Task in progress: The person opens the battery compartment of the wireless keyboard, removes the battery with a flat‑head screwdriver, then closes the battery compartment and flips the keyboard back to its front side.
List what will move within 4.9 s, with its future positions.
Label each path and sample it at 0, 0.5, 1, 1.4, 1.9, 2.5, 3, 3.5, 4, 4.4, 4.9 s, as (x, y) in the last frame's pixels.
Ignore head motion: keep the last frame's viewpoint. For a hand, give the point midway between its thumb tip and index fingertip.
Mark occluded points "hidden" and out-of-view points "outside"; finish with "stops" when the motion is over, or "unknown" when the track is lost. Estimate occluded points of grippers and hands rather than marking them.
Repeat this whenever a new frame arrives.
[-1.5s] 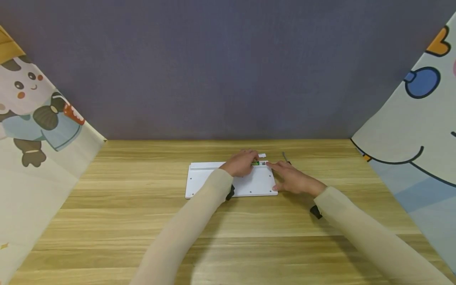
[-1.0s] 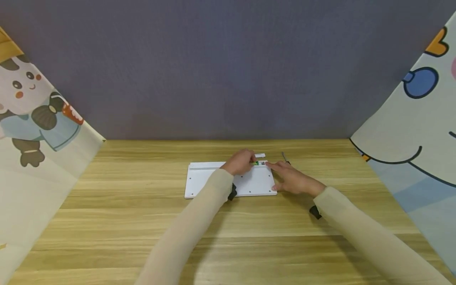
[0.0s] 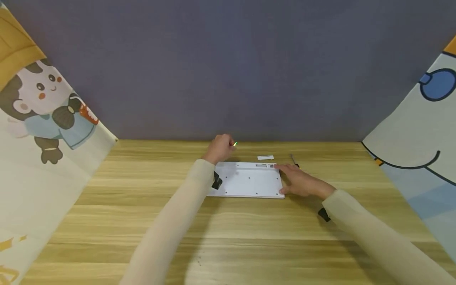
small green battery: (234, 144) (214, 143) (208, 149) (204, 153) (199, 158) stops
left hand: (236, 149) (214, 148) (201, 157) (201, 158) (201, 157) (198, 155) (201, 151) (201, 158) (195, 173) (198, 182) (197, 183)

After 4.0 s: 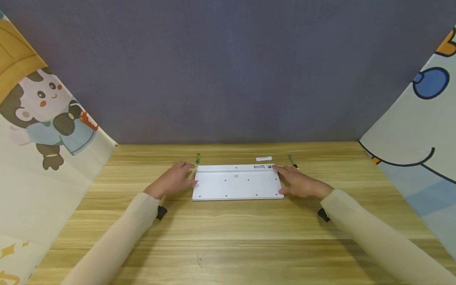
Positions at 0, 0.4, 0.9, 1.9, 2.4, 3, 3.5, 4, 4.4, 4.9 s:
left hand: (197, 174) (200, 183) stops
right hand: (279, 179) (279, 179) (279, 180) (274, 166) (269, 156) (270, 158) (271, 159) (266, 153) (266, 159) (268, 162)

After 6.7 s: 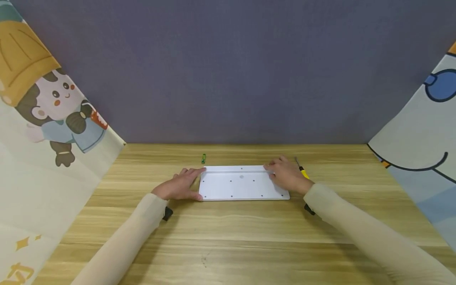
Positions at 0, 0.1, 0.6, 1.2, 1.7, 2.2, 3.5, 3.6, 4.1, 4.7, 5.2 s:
white wireless keyboard: (244, 183) (244, 183) (244, 183) (244, 183) (244, 183) (244, 183) (242, 182) (241, 181) (240, 179) (238, 174) (239, 170)
left hand: (205, 184) (205, 184) (197, 184) (190, 190) (190, 190) (190, 190) (190, 190) (190, 190) (190, 190) (191, 190) (193, 187)
right hand: (269, 172) (269, 172) (257, 174) (230, 186) (223, 185) (223, 185) (223, 185) (222, 185) (223, 181) (224, 173) (227, 165)

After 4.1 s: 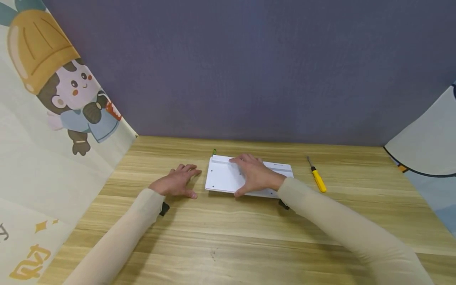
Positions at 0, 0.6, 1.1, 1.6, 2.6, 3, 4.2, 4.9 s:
white wireless keyboard: (251, 177) (250, 172) (251, 168) (251, 165) (246, 160) (245, 158) (262, 156) (262, 155)
left hand: (200, 185) (201, 185) (204, 182) (216, 161) (214, 140) (220, 136) (254, 145) (260, 149)
right hand: (234, 178) (235, 170) (239, 162) (242, 158) (241, 153) (242, 152) (266, 149) (273, 141)

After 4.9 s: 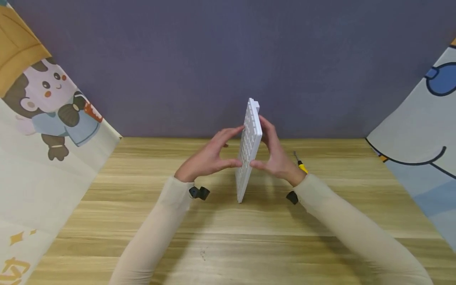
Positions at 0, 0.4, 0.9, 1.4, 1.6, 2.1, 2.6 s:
white wireless keyboard: (248, 152) (252, 152) (253, 155) (245, 163) (243, 166) (241, 171) (237, 178)
left hand: (245, 146) (249, 149) (252, 154) (239, 168) (235, 173) (220, 181) (217, 184)
right hand: (257, 137) (268, 126) (275, 132) (278, 152) (278, 156) (279, 163) (276, 176)

